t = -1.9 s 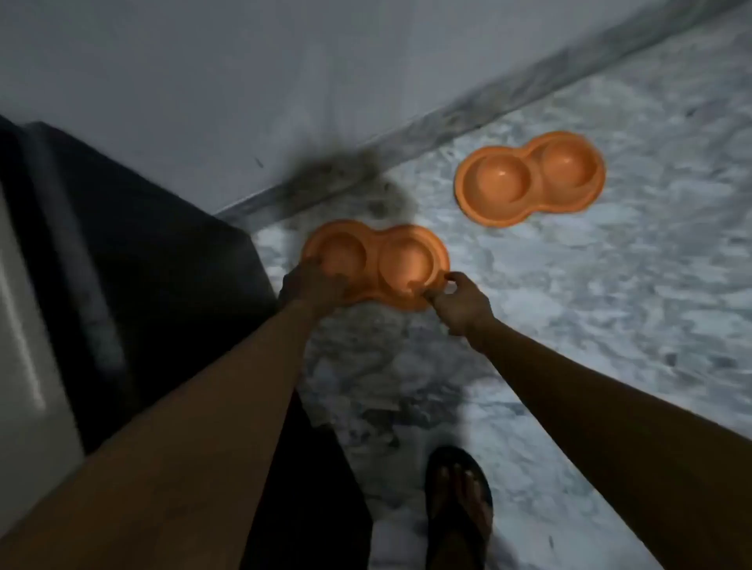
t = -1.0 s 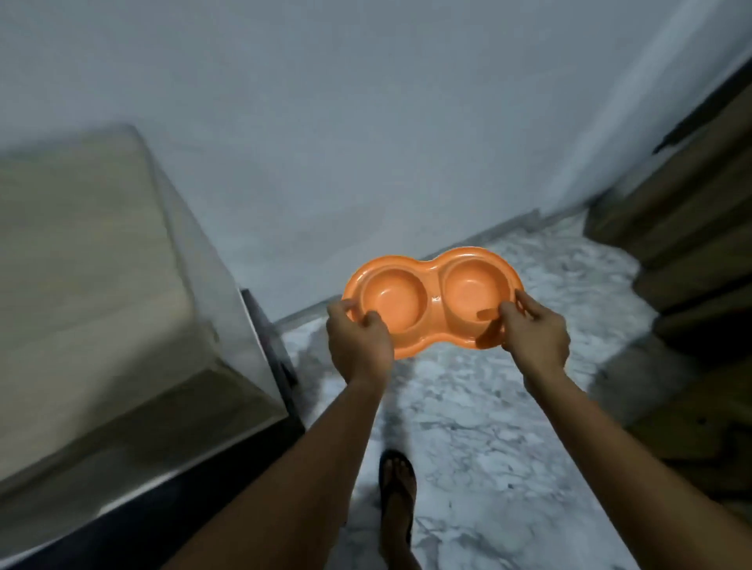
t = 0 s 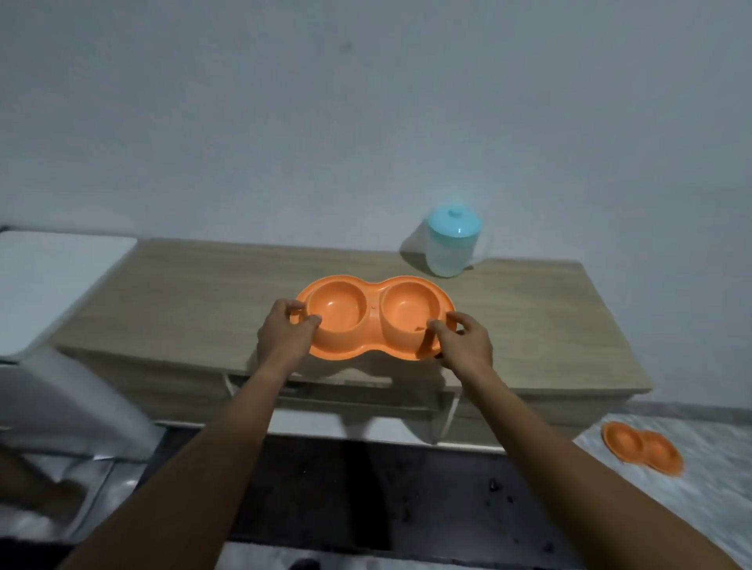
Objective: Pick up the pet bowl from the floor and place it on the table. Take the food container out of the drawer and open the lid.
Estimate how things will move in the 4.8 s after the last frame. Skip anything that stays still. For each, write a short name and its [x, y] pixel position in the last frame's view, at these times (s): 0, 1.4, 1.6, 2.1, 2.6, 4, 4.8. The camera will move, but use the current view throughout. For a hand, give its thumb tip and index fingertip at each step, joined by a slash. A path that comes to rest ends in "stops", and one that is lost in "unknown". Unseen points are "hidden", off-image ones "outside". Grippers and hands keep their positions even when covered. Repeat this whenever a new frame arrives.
orange double pet bowl: [374, 317] [325, 310] stops
clear plastic food container: hidden [269, 391] [269, 391] [276, 403] [238, 385] [187, 292] [182, 260]
clear lid with blue trim: hidden [268, 385] [268, 385] [276, 396] [237, 373] [199, 287] [203, 273]
left hand: [318, 315]/[305, 306] [251, 420]/[249, 415] [262, 394]/[252, 389] [257, 403]/[256, 412] [207, 380]/[213, 387] [196, 283]/[200, 274] [219, 270]/[220, 277]
right hand: [428, 317]/[442, 312] [296, 440]/[302, 426] [296, 410]/[309, 395] [289, 425]/[306, 395] [276, 384]/[286, 359] [204, 307]/[211, 314] [212, 295]/[216, 303]

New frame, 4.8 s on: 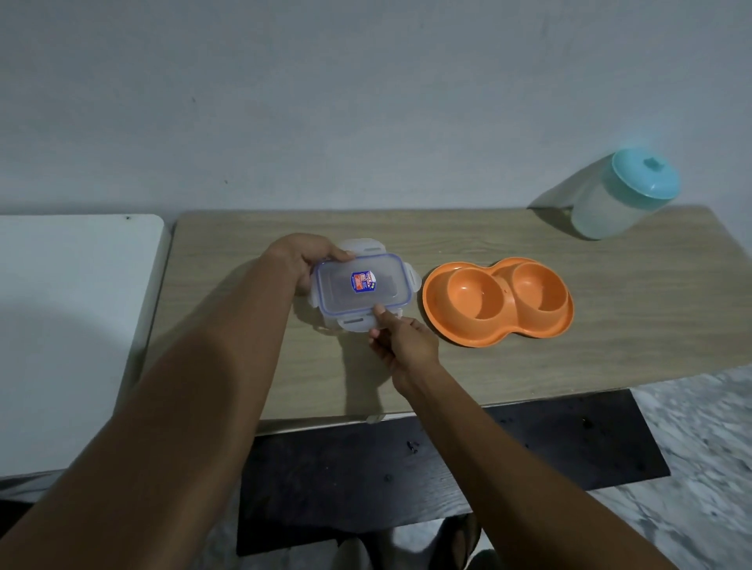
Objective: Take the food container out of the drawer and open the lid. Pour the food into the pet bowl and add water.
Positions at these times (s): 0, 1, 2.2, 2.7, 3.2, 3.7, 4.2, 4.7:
clear plastic food container: [361, 280] [361, 280] [523, 265] [605, 264] [602, 260] [595, 266] [588, 266] [581, 266]
clear lid with blue trim: [363, 283] [387, 337] [360, 343] stops
left hand: [355, 266]/[356, 275] [371, 362]/[371, 344] [453, 247]/[452, 266] [481, 345]/[450, 293] [475, 343]/[440, 291] stops
right hand: [373, 309]/[383, 321] [400, 326]/[395, 332] [538, 270]/[526, 274] [590, 268]/[597, 255] [593, 259]/[590, 224] [584, 270]/[590, 228] [577, 273]/[594, 230] [570, 271]/[599, 231]

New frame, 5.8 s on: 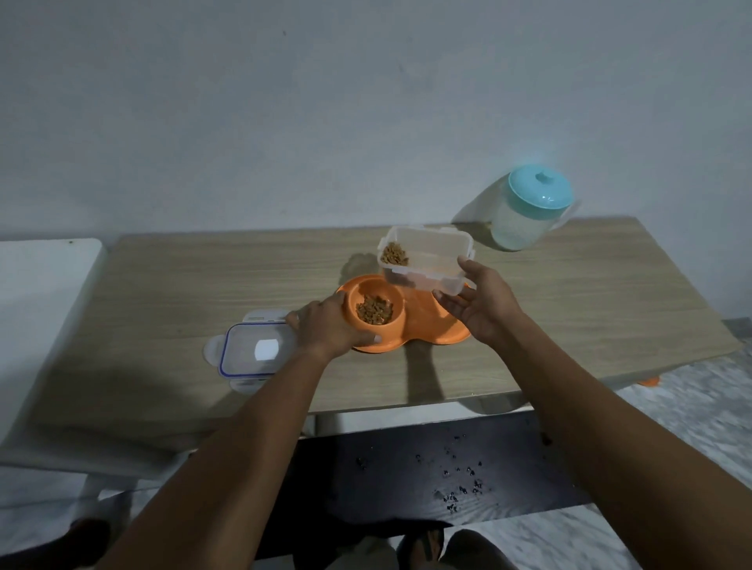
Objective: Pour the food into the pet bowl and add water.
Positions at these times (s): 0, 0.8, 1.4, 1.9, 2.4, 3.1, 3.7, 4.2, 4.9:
clear plastic food container: [425, 259] [373, 243] stops
water pitcher with turquoise lid: [530, 208] [530, 208] [530, 208] [525, 209] [547, 228] [542, 298] [548, 312] stops
left hand: [387, 338]/[357, 297] [391, 327]/[360, 287] [446, 324]/[412, 288] [439, 327]/[405, 295] [457, 326]/[408, 286] [429, 342]/[381, 292] [422, 341]/[373, 290] stops
right hand: [452, 264]/[447, 269] [403, 241]/[398, 244] [569, 184]/[577, 187] [561, 185]/[551, 212] [578, 210]/[579, 236] [561, 264]/[582, 294] [576, 277]/[576, 307] [571, 278]/[582, 307] [580, 277]/[580, 310]

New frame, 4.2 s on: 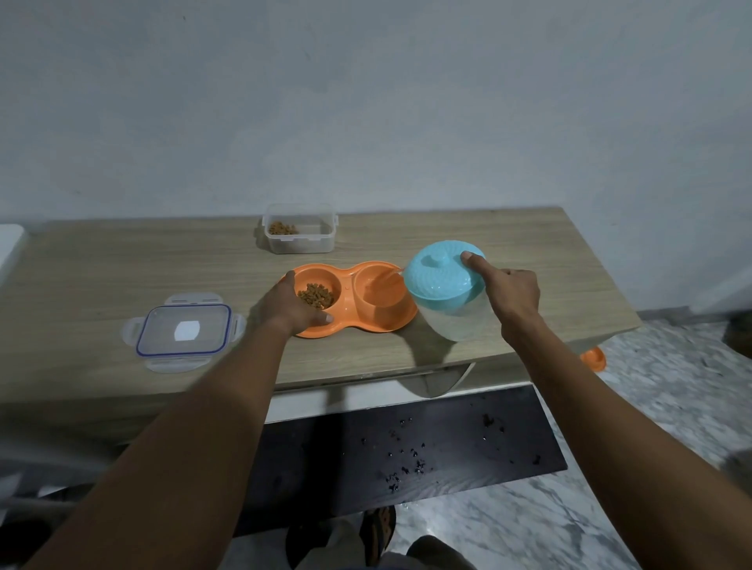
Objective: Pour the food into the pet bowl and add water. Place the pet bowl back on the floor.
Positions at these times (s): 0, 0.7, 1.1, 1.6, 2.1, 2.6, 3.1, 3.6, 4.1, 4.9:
orange double pet bowl: [349, 299] [349, 299] [349, 299] [349, 299] [349, 299] [349, 299] [349, 299] [344, 305] [400, 295] [716, 296]
water pitcher with turquoise lid: [449, 289] [450, 287] [451, 286] [448, 271] [426, 228] [381, 205] stops
left hand: [338, 320]/[298, 276] [340, 320]/[297, 275] [339, 320]/[301, 279] [338, 322]/[297, 279] [335, 322]/[295, 276] [336, 319]/[295, 278] [334, 320]/[293, 277] [294, 289]/[288, 303] [362, 281]/[353, 298] [711, 281]/[694, 292]
right hand: [462, 256]/[478, 283] [466, 253]/[479, 287] [468, 252]/[480, 281] [466, 238]/[486, 268] [451, 198]/[460, 218] [402, 180]/[408, 198] [406, 167]/[406, 193] [407, 281]/[405, 298] [477, 288]/[472, 294] outside

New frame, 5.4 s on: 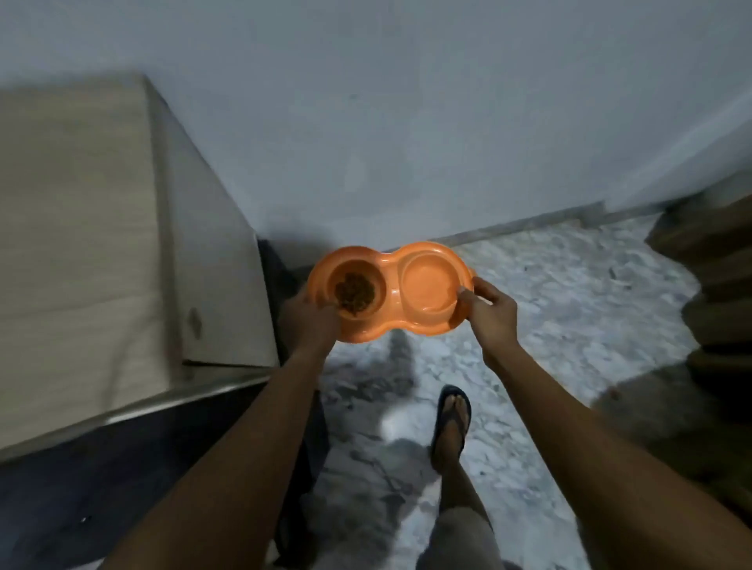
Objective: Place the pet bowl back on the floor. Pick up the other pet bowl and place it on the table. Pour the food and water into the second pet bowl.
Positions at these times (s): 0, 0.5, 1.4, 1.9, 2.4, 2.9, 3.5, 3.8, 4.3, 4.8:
orange double pet bowl: [390, 290] [361, 301] [358, 310] [358, 310] [358, 310] [358, 310] hidden hidden hidden hidden
orange double pet bowl: [428, 299] [428, 299] [428, 299] [446, 286] [451, 278] [122, 460] outside outside outside outside
left hand: [329, 309]/[332, 306] [334, 312]/[337, 312] [411, 289]/[396, 284] [420, 294]/[417, 296] [401, 287]/[403, 275] outside/[17, 225] outside outside outside outside
right hand: [453, 290]/[463, 280] [391, 292]/[398, 288] [442, 285]/[453, 289] [463, 297]/[462, 297] [485, 298]/[495, 296] [446, 393]/[502, 355] outside outside outside outside

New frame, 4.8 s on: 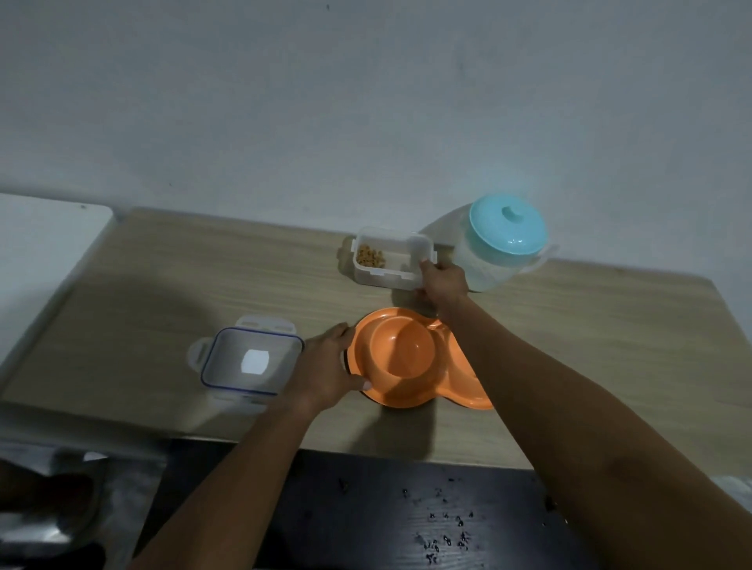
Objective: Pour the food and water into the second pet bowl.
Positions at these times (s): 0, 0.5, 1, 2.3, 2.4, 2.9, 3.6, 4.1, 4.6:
clear plastic food container: [392, 260] [413, 279] [460, 314] [448, 312] [446, 314] [447, 311] [450, 305] stops
left hand: [372, 388]/[360, 326] [378, 390]/[363, 336] [384, 407]/[360, 345] [384, 404]/[357, 348] stops
right hand: [422, 255]/[424, 269] [438, 302]/[452, 292] [476, 346]/[491, 322] [454, 348]/[498, 305] [455, 350]/[497, 305] [458, 353]/[497, 305] [459, 350]/[500, 299] [460, 352]/[502, 303] [465, 353]/[506, 304]

